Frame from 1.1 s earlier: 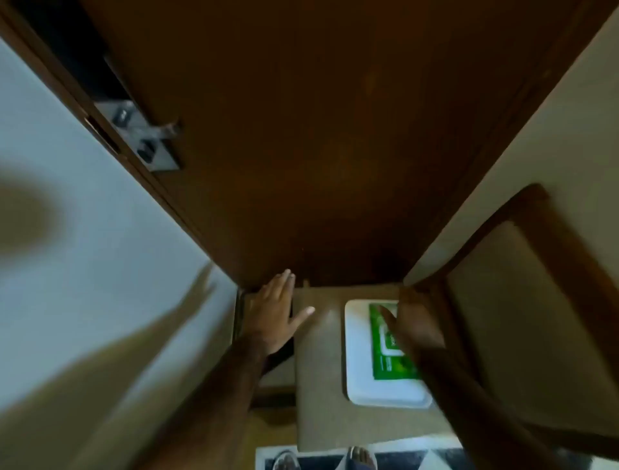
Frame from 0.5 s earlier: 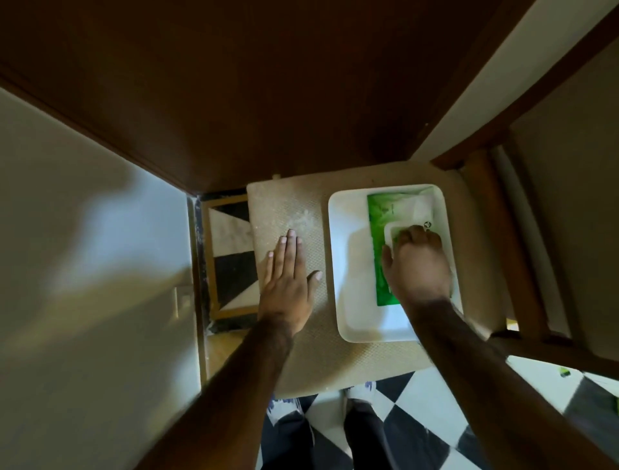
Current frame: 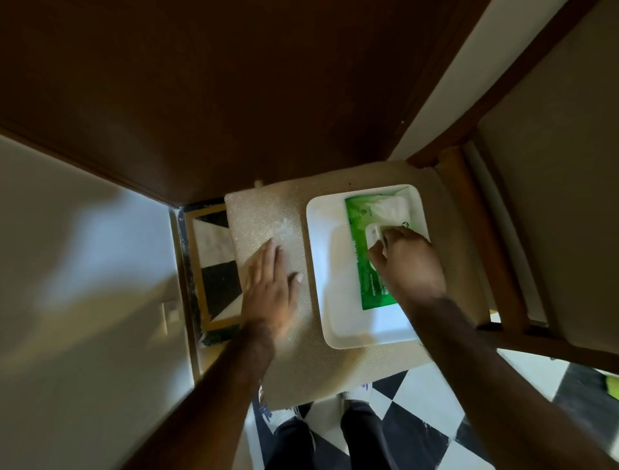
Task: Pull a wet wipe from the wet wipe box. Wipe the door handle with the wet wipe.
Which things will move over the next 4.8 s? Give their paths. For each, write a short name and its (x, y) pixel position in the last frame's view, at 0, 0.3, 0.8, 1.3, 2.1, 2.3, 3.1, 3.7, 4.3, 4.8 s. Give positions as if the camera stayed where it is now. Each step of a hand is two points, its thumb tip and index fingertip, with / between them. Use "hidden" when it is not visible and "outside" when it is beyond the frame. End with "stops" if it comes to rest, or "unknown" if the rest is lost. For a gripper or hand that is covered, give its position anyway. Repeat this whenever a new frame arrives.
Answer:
white wet wipe: hidden hidden (389, 235) (342, 230) (19, 101) hidden hidden hidden hidden hidden
flip lid of the green wet wipe pack: (380, 242) (418, 240) (422, 240) (381, 248) (407, 430) hidden hidden hidden hidden hidden
left hand: (297, 269)/(279, 244) (374, 241)/(367, 225) (377, 249)/(377, 238) (340, 232)/(330, 222) (22, 192)/outside unknown
right hand: (380, 249)/(388, 258) (427, 237)/(421, 232) (435, 234)/(417, 237) (375, 267)/(381, 249) outside/(47, 167) unknown

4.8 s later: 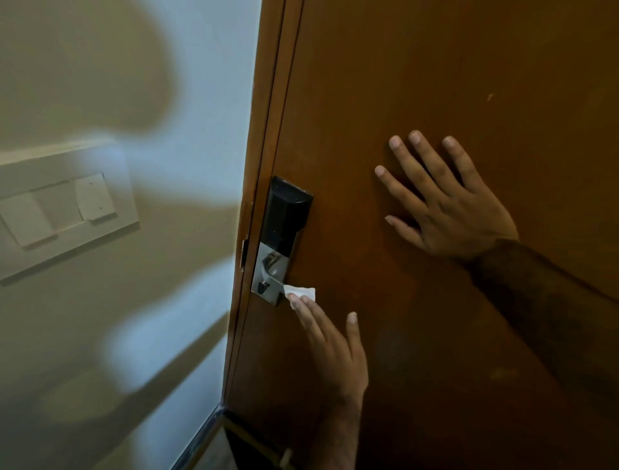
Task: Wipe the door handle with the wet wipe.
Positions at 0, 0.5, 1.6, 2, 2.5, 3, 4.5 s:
white wet wipe: (300, 295) (292, 287) (271, 275) (264, 265) (270, 275) (278, 283) (316, 378)
left hand: (352, 312)/(306, 294) (343, 305)/(296, 287) (322, 294)/(279, 274) (311, 286)/(270, 264) (322, 291)/(274, 273) (328, 297)/(281, 284) (292, 366)/(310, 359)
right hand: (391, 212)/(387, 155) (391, 211)/(387, 153) (390, 215)/(386, 152) (388, 214)/(384, 153) (389, 212)/(385, 151) (390, 212)/(386, 151) (334, 364)/(323, 354)

